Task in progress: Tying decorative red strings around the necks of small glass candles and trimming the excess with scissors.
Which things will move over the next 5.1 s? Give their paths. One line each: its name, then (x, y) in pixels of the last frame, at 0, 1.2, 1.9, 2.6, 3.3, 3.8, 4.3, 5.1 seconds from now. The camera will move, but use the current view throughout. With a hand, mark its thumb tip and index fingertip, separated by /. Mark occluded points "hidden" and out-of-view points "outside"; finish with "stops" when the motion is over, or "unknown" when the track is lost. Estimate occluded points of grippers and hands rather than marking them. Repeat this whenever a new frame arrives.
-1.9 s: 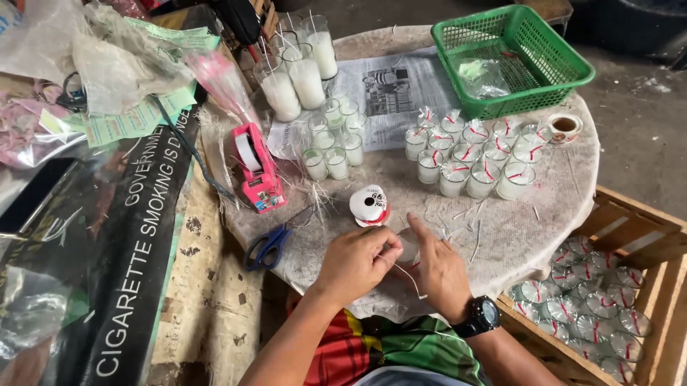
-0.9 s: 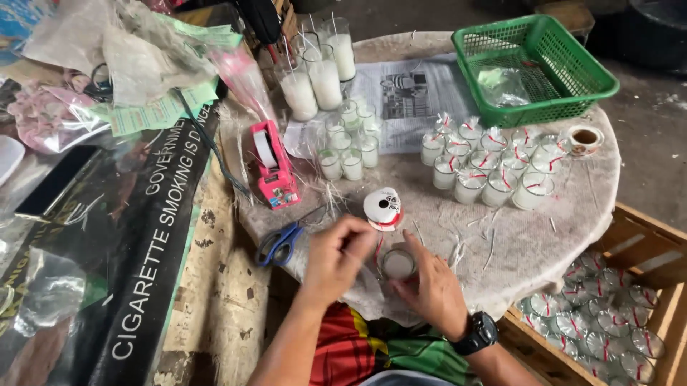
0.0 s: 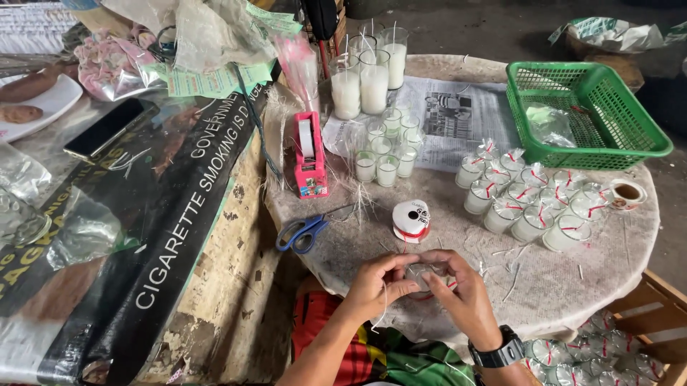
small glass candle in clear wrap: (420, 279) (417, 282) (419, 281) (422, 284) (417, 285) (414, 289) (414, 289) (436, 308)
piece of white string: (383, 301) (381, 303) (378, 295) (382, 307) (374, 307) (381, 301) (384, 307) (388, 278)
left hand: (416, 288)/(418, 261) (417, 281)/(419, 262) (417, 273)/(414, 273) (420, 278)/(418, 278) (409, 280)/(406, 274) (412, 279)/(405, 276) (413, 277)/(403, 278) (389, 244)/(383, 250)
right hand: (425, 274)/(423, 258) (427, 286)/(429, 260) (426, 279)/(428, 273) (435, 284)/(427, 268) (424, 283)/(420, 271) (419, 282)/(413, 270) (417, 285)/(410, 275) (440, 305)/(428, 302)

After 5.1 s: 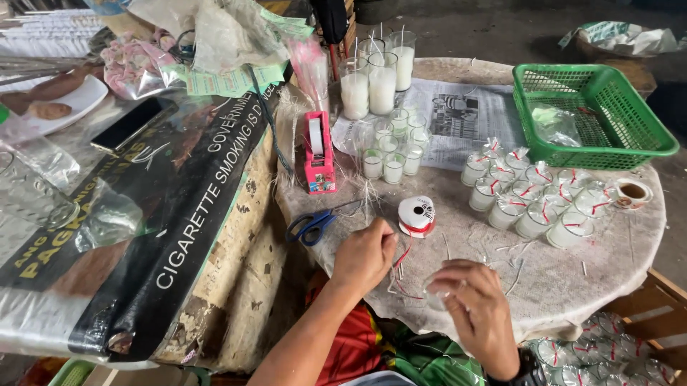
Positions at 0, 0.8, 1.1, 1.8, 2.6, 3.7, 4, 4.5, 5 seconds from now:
small glass candle in clear wrap: (438, 294) (455, 294) (433, 304) (436, 300) (428, 288) (439, 263) (453, 253) (451, 253) (433, 285)
piece of white string: (393, 268) hidden hidden hidden (409, 279) (449, 276) (469, 274) (472, 282) (429, 270)
left hand: (394, 235)/(388, 241) (372, 232)/(366, 242) (412, 249)/(402, 259) (418, 249)/(404, 254) (417, 267)/(405, 264) (439, 283)/(435, 286) (453, 289)/(454, 278) (457, 300)/(452, 305) (407, 262)/(408, 272)
right hand: (442, 291)/(431, 289) (463, 292)/(449, 282) (438, 300)/(420, 294) (439, 297)/(424, 294) (449, 276)/(436, 273) (474, 254)/(462, 260) (498, 255)/(491, 259) (496, 257)/(486, 260) (441, 276)/(437, 273)

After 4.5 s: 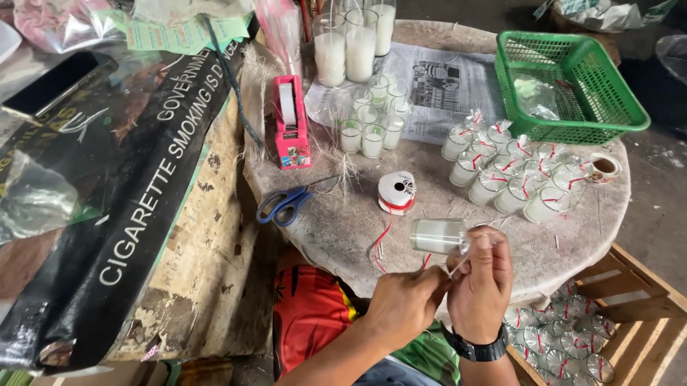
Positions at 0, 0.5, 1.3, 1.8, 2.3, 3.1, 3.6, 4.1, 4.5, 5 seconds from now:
small glass candle in clear wrap: (438, 236) (416, 267) (405, 256) (403, 255) (406, 259) (410, 263) stops
piece of white string: (457, 265) (412, 251) (407, 269) (401, 250) (378, 244) (413, 244) (412, 250) (408, 249) (410, 251) (411, 268)
left hand: (442, 283)/(436, 288) (390, 244)/(391, 255) (401, 276)/(400, 291) (350, 245)/(350, 236) (397, 251)/(394, 252) (407, 245)/(404, 242) (403, 253)/(403, 257) (408, 251)/(399, 256) (400, 246)/(386, 246) (406, 241)/(384, 243)
right hand: (484, 239)/(474, 243) (425, 257)/(420, 254) (423, 269)/(408, 260) (414, 250)/(410, 253) (415, 250)/(410, 254) (421, 253)/(418, 251) (424, 256)/(419, 250) (421, 267)/(423, 261) (436, 282)/(436, 286) (429, 298)/(420, 294)

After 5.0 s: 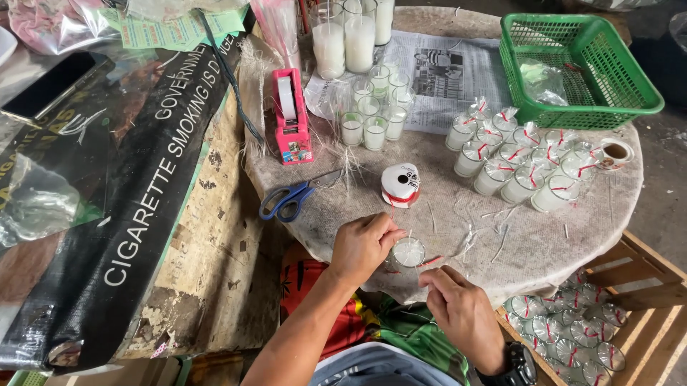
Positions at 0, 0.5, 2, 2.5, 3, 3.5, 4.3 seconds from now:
piece of white string: (413, 259) (422, 275) (414, 244) (416, 243) (418, 244) (416, 244) (415, 251)
left hand: (407, 233)/(385, 235) (383, 224)/(370, 238) (403, 236)/(394, 238) (415, 237)/(409, 236) (417, 249)/(410, 253) (415, 246)/(412, 250) (406, 224)/(390, 225)
right hand: (432, 290)/(423, 286) (480, 256)/(470, 238) (422, 253)/(425, 253) (422, 252)/(419, 249) (427, 251)/(426, 247) (421, 257)/(421, 257) (430, 287)/(432, 286)

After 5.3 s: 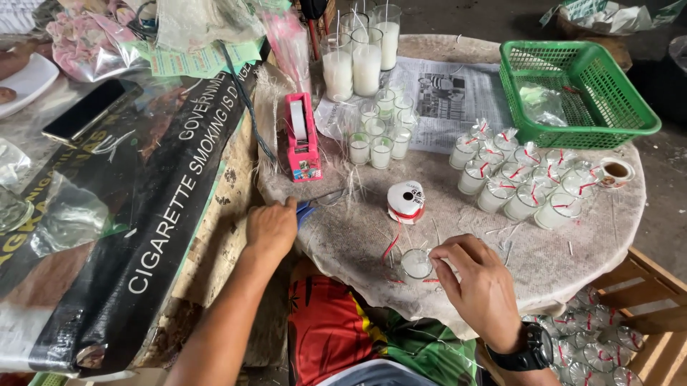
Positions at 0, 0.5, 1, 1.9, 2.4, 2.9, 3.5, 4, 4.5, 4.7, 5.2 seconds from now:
small glass candle in clear wrap: (415, 265) (415, 265) (415, 265) (415, 265) (415, 265) (415, 265) (458, 241) (455, 250) (440, 255) (437, 266) (437, 266)
blue-handled scissors: (303, 210) (277, 266) (311, 319) (362, 259) (363, 257) (328, 240) (342, 238) (340, 246) stops
piece of white string: (426, 256) (401, 239) (410, 251) (423, 277) (426, 280) hidden hidden hidden hidden hidden hidden
short red ribbon piece: (428, 281) (428, 281) (428, 281) (428, 281) (428, 281) (428, 281) (428, 281) (446, 279) (441, 236) (435, 230) (450, 239)
left hand: (283, 219)/(290, 197) (281, 284)/(273, 271) (312, 351)/(294, 339) (343, 273)/(361, 239) (347, 270)/(363, 238) (315, 266)/(311, 236) (328, 238)/(328, 240) (412, 277)/(412, 278) (419, 243)/(419, 241) (414, 239)/(415, 235) (424, 238)/(427, 235)
right hand: (438, 261)/(436, 257) (410, 244)/(406, 241) (422, 250)/(419, 248) (432, 283)/(431, 283) (441, 304)/(435, 298) (427, 298)/(443, 246) (451, 249)/(461, 229) (477, 274)/(485, 257) (438, 274)/(433, 248) (442, 278)/(438, 241) (477, 255)/(473, 232)

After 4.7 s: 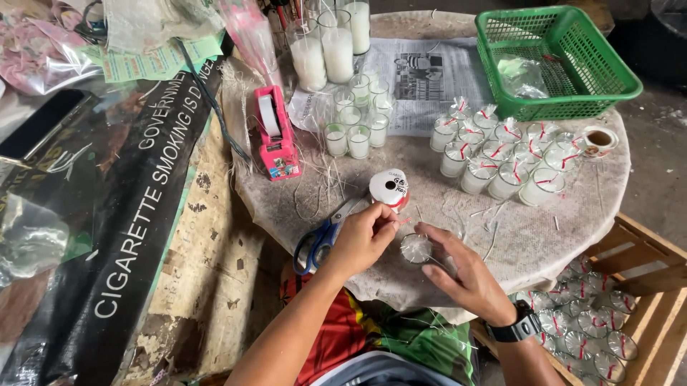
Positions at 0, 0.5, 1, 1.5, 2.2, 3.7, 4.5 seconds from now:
short red ribbon piece: (405, 221) (422, 228) (421, 240) (420, 260) (417, 250) stops
left hand: (393, 227)/(395, 223) (404, 225)/(406, 222) (404, 234)/(399, 233) (413, 259)/(418, 257) (412, 256)/(409, 255) (414, 245)/(410, 245) (409, 243)/(402, 244)
right hand: (423, 266)/(417, 228) (458, 238)/(453, 215) (439, 246)/(440, 246) (423, 266)/(428, 261) (422, 254)/(418, 246) (431, 252)/(434, 245) (435, 249)/(434, 248)

